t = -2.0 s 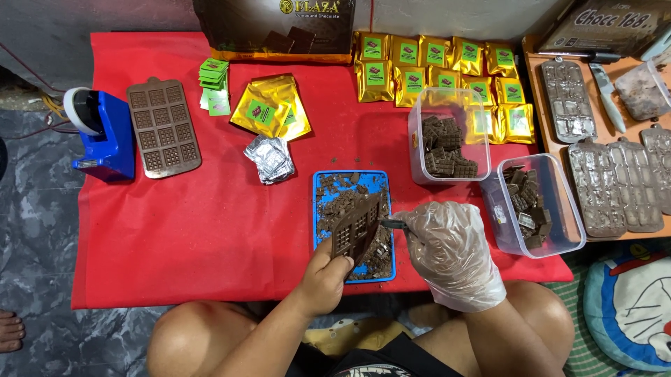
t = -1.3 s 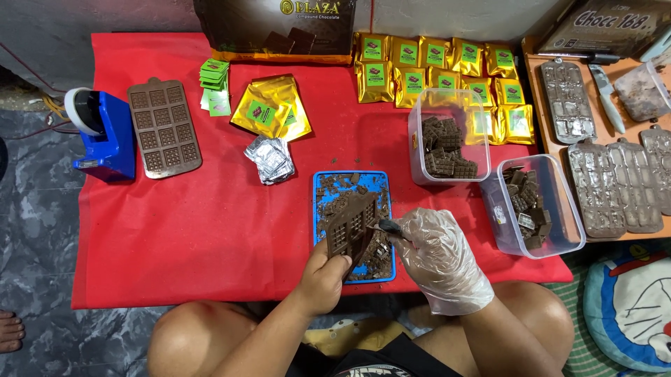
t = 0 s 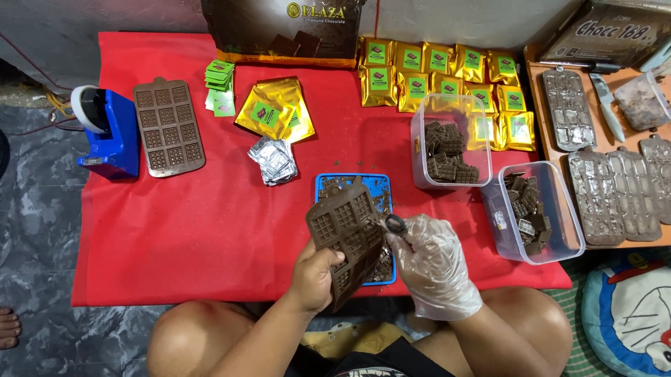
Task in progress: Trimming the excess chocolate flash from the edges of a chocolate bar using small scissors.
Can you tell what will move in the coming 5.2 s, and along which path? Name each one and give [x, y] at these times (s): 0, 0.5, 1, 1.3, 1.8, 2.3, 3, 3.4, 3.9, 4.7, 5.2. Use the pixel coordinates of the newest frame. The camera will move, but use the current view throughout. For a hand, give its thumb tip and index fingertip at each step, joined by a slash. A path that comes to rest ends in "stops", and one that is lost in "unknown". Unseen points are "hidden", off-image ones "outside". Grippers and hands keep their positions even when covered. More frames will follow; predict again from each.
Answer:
brown silicone chocolate mold: [346, 239] [348, 233] [357, 229] [364, 226] [366, 227] [368, 223] [372, 230] [371, 234] [372, 232] stops
small black-handled scissors: [392, 224] [381, 237] [385, 231] [385, 227] [387, 226] [378, 238] [376, 242] [377, 243] [372, 250] [378, 235] [380, 239]
left hand: [338, 253]/[348, 229] [344, 253]/[354, 233] [353, 231]/[359, 217] [357, 234]/[369, 221] [350, 229]/[368, 221] [352, 226]/[367, 223] [354, 230]/[367, 217] [352, 232]/[360, 218] stops
right hand: [391, 233]/[395, 225] [385, 242]/[387, 238] [378, 241]/[388, 230] [388, 231]/[388, 224] [390, 231]/[392, 225] [405, 252]/[379, 228] [401, 240]/[379, 232] [396, 239]/[384, 238] [394, 240]/[382, 244] [404, 234]/[392, 232] [403, 238]/[390, 232]

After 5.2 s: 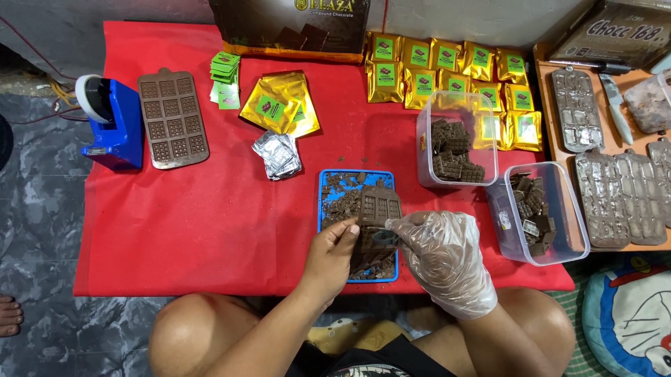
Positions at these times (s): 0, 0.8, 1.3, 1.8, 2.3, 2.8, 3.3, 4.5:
brown silicone chocolate mold: [374, 225] [377, 226] [372, 223] [369, 225] [382, 240] [382, 243] [342, 225] [338, 227]
small black-handled scissors: [385, 237] [384, 236] [383, 239] [383, 245] [404, 235] [406, 233] [421, 202] [416, 204]
left hand: [354, 228]/[365, 218] [364, 232]/[372, 222] [352, 230]/[364, 220] [345, 231]/[356, 219] [363, 229]/[376, 221] [367, 241]/[380, 219] [334, 216]/[326, 180] [328, 222]/[328, 185]
right hand: [408, 237]/[395, 230] [409, 229]/[398, 229] [406, 231]/[405, 246] [406, 244]/[398, 248] [407, 236]/[403, 234] [398, 244]/[405, 235] [406, 214]/[414, 216] [410, 204]/[410, 211]

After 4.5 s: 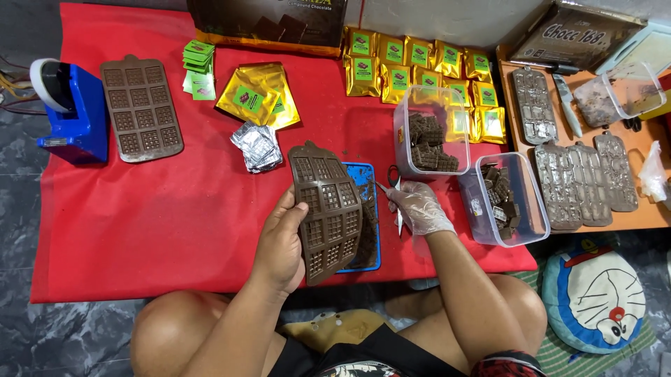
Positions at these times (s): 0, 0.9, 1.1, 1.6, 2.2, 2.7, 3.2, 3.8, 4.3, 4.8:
brown silicone chocolate mold: [327, 213] [351, 216] [357, 219] [352, 217] [350, 216] [350, 216] [354, 215] [352, 210] stops
small black-handled scissors: [395, 195] [385, 214] [384, 216] [379, 224] [382, 211] [377, 214] [375, 212] stops
left hand: [318, 208]/[316, 172] [331, 216]/[346, 210] [338, 219]/[353, 219] [327, 217]/[339, 218] [335, 213]/[350, 212] [332, 218]/[349, 212] [339, 214]/[358, 211] [336, 214]/[354, 209] stops
right hand: [389, 195]/[389, 202] [398, 211]/[390, 204] [403, 211]/[395, 209] [402, 214]/[392, 227] [402, 205]/[396, 200] [396, 205]/[390, 209] [396, 202]/[390, 203] [396, 207]/[387, 209] [397, 203]/[385, 206] [394, 211]/[383, 206]

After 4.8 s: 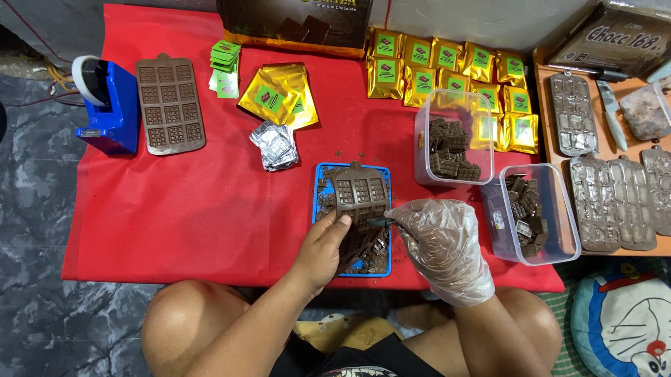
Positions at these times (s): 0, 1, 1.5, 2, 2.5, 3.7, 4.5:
small black-handled scissors: [380, 222] [373, 225] [378, 223] [384, 225] [406, 214] [400, 212] [400, 211]
left hand: [342, 215]/[362, 212] [345, 217]/[365, 216] [344, 238]/[363, 220] [347, 244]/[368, 216] [353, 230]/[361, 202] [349, 222]/[361, 199] [345, 221]/[356, 199]
right hand: [403, 220]/[392, 214] [399, 221]/[395, 233] [401, 224]/[394, 226] [404, 228]/[396, 222] [415, 214]/[410, 208] stops

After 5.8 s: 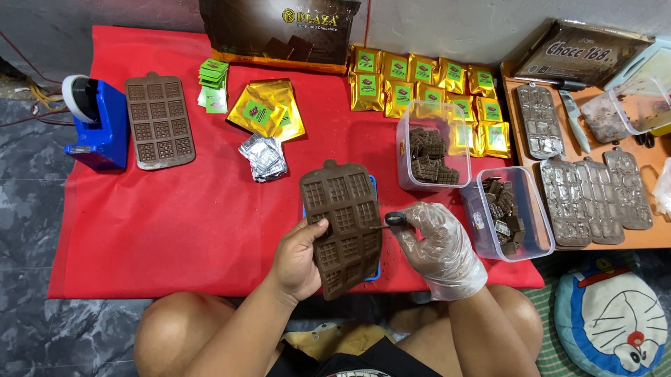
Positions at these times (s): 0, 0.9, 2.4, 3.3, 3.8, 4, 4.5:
brown silicone chocolate mold: [342, 225] [347, 229] [350, 203] [353, 210] [358, 208] [358, 206] [358, 199]
small black-handled scissors: [394, 220] [388, 211] [373, 225] [369, 229] [370, 229] [376, 224] [382, 216]
left hand: [329, 218]/[342, 205] [335, 232]/[346, 207] [352, 240]/[363, 215] [350, 235]/[368, 219] [355, 238]/[374, 227] [356, 243]/[369, 229] [352, 249]/[361, 223]
right hand: [391, 218]/[393, 218] [377, 220]/[379, 214] [398, 227]/[385, 222] [389, 236]/[379, 228] [384, 234]/[379, 231] [394, 235]/[386, 226] [398, 223]/[390, 218]

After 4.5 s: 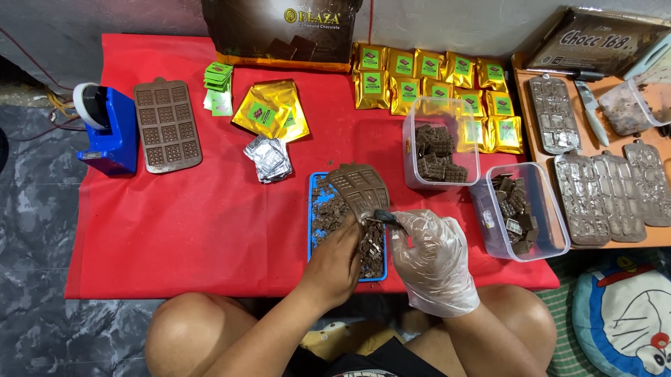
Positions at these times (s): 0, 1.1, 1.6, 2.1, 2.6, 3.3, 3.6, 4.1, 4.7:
brown silicone chocolate mold: [361, 199] [368, 228] [371, 227] [373, 226] [372, 225] [367, 220] [367, 221] [363, 218] [358, 214]
left hand: [355, 249]/[364, 223] [360, 242]/[377, 227] [362, 247]/[380, 231] [362, 247]/[378, 230] [365, 253]/[384, 240] [354, 240]/[368, 221] [357, 242]/[371, 221] [352, 239]/[366, 219] [348, 237]/[361, 211]
right hand: [400, 223]/[392, 218] [399, 228]/[395, 221] [396, 230]/[388, 225] [390, 233]/[385, 227] [396, 231]/[389, 222] [407, 220]/[401, 218] [405, 219]/[398, 218] [409, 217]/[400, 212] [402, 229]/[395, 222]

